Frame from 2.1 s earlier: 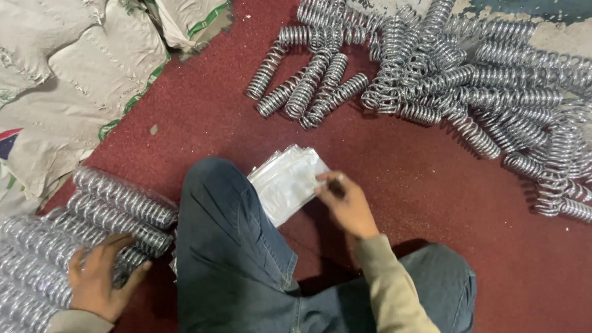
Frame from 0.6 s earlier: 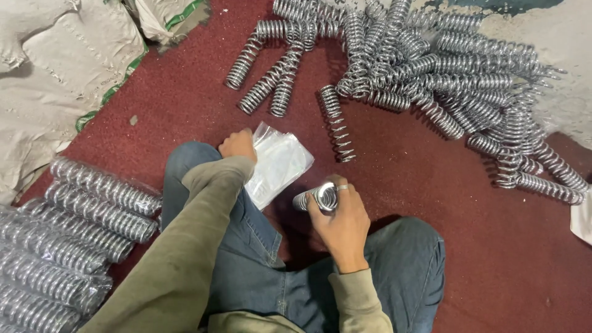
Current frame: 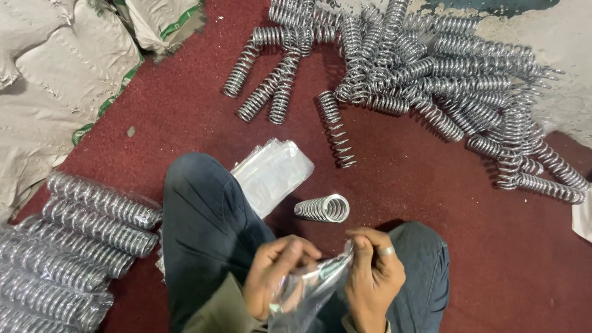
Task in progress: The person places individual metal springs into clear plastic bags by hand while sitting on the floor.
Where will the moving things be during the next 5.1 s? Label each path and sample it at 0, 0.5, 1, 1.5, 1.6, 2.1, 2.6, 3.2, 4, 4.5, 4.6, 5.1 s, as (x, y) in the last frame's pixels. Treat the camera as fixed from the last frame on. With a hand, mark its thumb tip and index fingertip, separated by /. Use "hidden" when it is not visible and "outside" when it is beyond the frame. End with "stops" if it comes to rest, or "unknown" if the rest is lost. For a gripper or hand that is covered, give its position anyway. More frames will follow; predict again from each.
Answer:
chrome coil spring: (323, 209) (323, 209) (323, 209) (330, 211) (335, 208) (350, 215) (353, 220) (359, 220) (362, 220) (355, 216) stops
clear plastic bag: (310, 291) (294, 276) (327, 221) (334, 219) (339, 217) (355, 220) (389, 250) (354, 311) (375, 245) (353, 225) (350, 227) (365, 219)
left hand: (306, 246)/(317, 257) (306, 226)/(307, 245) (314, 191)/(315, 201) (318, 191)/(318, 200) (321, 192)/(323, 199) (339, 197)/(335, 208) (355, 200)/(357, 208) (348, 252)/(346, 263) (358, 203)/(360, 210) (330, 206)/(326, 207) (326, 208)/(323, 207) (339, 233)/(343, 205)
right hand: (359, 234)/(351, 236) (333, 248)/(333, 254) (331, 201)/(326, 199) (332, 219)/(343, 194) (330, 218)/(348, 192) (359, 218)/(364, 199) (412, 270)/(418, 215) (375, 275)/(381, 276) (382, 208)/(375, 212) (354, 207)/(350, 211) (352, 210)/(349, 212) (349, 237)/(350, 230)

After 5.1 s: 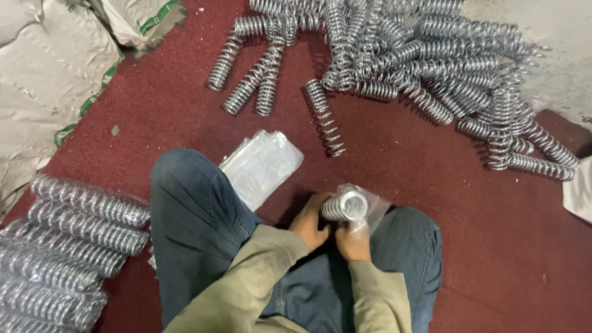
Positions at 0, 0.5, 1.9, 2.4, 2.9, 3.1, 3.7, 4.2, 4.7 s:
chrome coil spring: (343, 207) (320, 216) (59, 242) stops
chrome coil spring: (325, 117) (325, 117) (325, 117) (316, 128) (317, 207) (318, 218) (326, 207) stops
clear plastic bag: (352, 208) (318, 216) (59, 242) stops
clear plastic bag: hidden hidden hidden hidden (265, 160) (254, 131) (313, 226) (312, 279) (322, 250)
left hand: (327, 223)/(330, 196) (330, 262)/(315, 215) (113, 275)/(89, 241) (245, 174)/(237, 161) (244, 151)/(244, 148) (237, 121)/(241, 120) (298, 207)/(312, 208) (304, 237)/(314, 262) (319, 189)/(321, 199)
right hand: (339, 228)/(340, 221) (332, 245)/(329, 220) (317, 224)/(314, 218) (315, 178)/(318, 155) (311, 182)/(322, 192) (312, 197)/(322, 206) (364, 190)/(359, 190) (337, 251)/(334, 258) (346, 195)/(336, 200)

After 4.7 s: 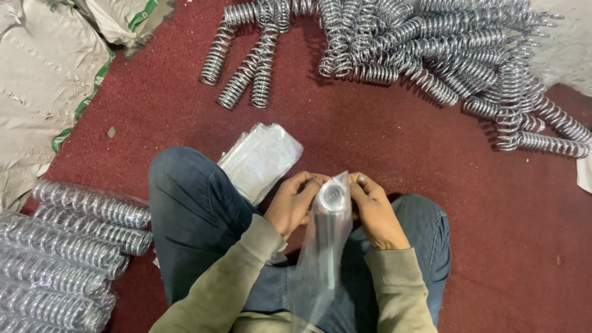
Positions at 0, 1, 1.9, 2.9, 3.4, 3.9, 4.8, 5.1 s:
chrome coil spring: (330, 197) (324, 190) (314, 243) (285, 256) (76, 219) (74, 212) stops
chrome coil spring: hidden hidden hidden hidden hidden hidden (310, 109) (305, 134)
clear plastic bag: (324, 245) (323, 181) (313, 245) (284, 252) (76, 219) (74, 212) stops
left hand: (320, 181)/(323, 191) (326, 211)/(310, 202) (331, 237)/(331, 210) (308, 262)/(309, 245) (131, 258)/(101, 217) (206, 180)/(190, 157) (261, 152)/(245, 136) (260, 149)/(245, 143)
right hand: (348, 186)/(338, 191) (322, 228)/(322, 202) (332, 224)/(330, 230) (308, 261)/(302, 218) (320, 245)/(321, 222) (332, 95)/(339, 77) (316, 168)/(315, 147) (296, 178)/(300, 159)

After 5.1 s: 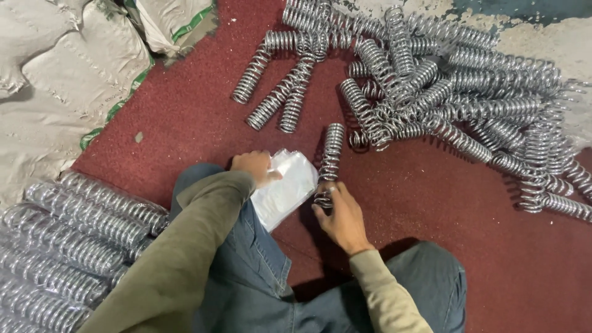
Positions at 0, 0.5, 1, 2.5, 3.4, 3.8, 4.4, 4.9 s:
chrome coil spring: (329, 165) (341, 222) (356, 243) (355, 226) (354, 227) (344, 207) (339, 214) (338, 221)
clear plastic bag: (282, 185) (272, 174) (327, 296) (337, 272) (343, 270) (337, 217) (335, 201) (340, 215)
left hand: (279, 170)/(265, 160) (259, 147)/(261, 148) (303, 262)/(311, 248) (353, 215)/(350, 226) (347, 217)/(342, 224) (325, 196)/(326, 204) (312, 216)/(309, 206) (334, 235)/(329, 208)
right hand: (314, 207)/(320, 188) (351, 203)/(349, 199) (357, 283)/(354, 247) (367, 232)/(367, 216) (372, 227)/(371, 229) (353, 209)/(346, 209) (340, 213)/(344, 205) (337, 243)/(338, 226)

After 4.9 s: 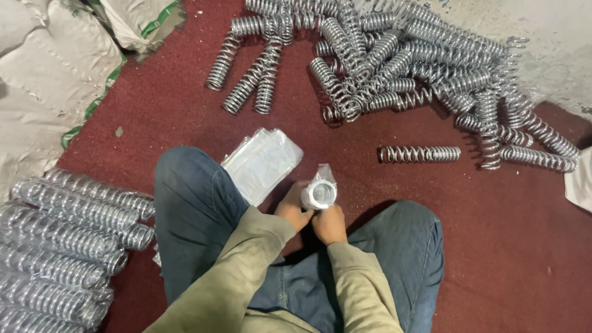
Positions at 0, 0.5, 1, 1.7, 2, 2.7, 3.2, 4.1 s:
chrome coil spring: (319, 194) (313, 206) (303, 225) (55, 177) (54, 234) (77, 214) stops
chrome coil spring: (419, 154) (419, 154) (419, 154) (419, 154) (419, 154) (370, 173) (311, 199) (316, 203)
clear plastic bag: (320, 188) (311, 204) (302, 225) (55, 177) (54, 234) (77, 214) stops
clear plastic bag: hidden hidden hidden hidden hidden hidden (265, 161) (307, 280)
left hand: (317, 207)/(309, 183) (321, 241)/(309, 199) (324, 235)/(327, 228) (89, 217)/(114, 187) (107, 273)/(73, 244) (253, 154)/(238, 153) (253, 151)/(243, 144) (318, 251)/(320, 244)
right hand: (322, 217)/(322, 201) (327, 210)/(320, 202) (304, 236)/(328, 215) (310, 233)/(313, 216) (339, 218)/(342, 206) (348, 195)/(354, 178) (304, 206)/(330, 191) (334, 240)/(335, 239)

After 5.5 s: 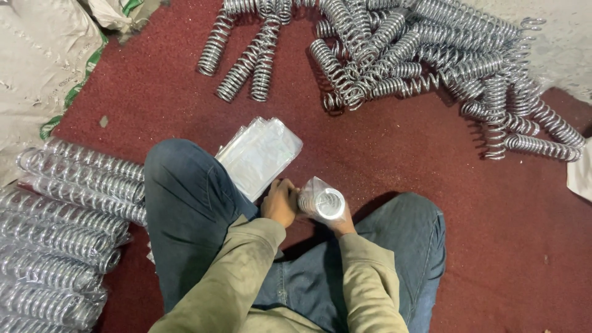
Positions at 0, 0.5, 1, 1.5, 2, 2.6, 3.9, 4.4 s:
chrome coil spring: (322, 203) (322, 188) (311, 225) (311, 217) (257, 205) (43, 196) stops
clear plastic bag: (320, 200) (321, 183) (310, 225) (308, 217) (255, 208) (42, 196) stops
clear plastic bag: hidden hidden hidden hidden hidden hidden (259, 150) (278, 156)
left hand: (296, 189)/(293, 192) (317, 210)/(306, 185) (318, 239)/(318, 204) (336, 231)/(344, 220) (260, 223)/(278, 207) (130, 221)/(99, 192) (238, 136)/(238, 136) (264, 143)/(266, 146)
right hand: (315, 208)/(322, 193) (311, 223)/(322, 190) (322, 221)/(317, 215) (336, 228)/(330, 192) (313, 238)/(308, 203) (316, 225)/(314, 212) (321, 190)/(326, 184) (315, 196)/(341, 165)

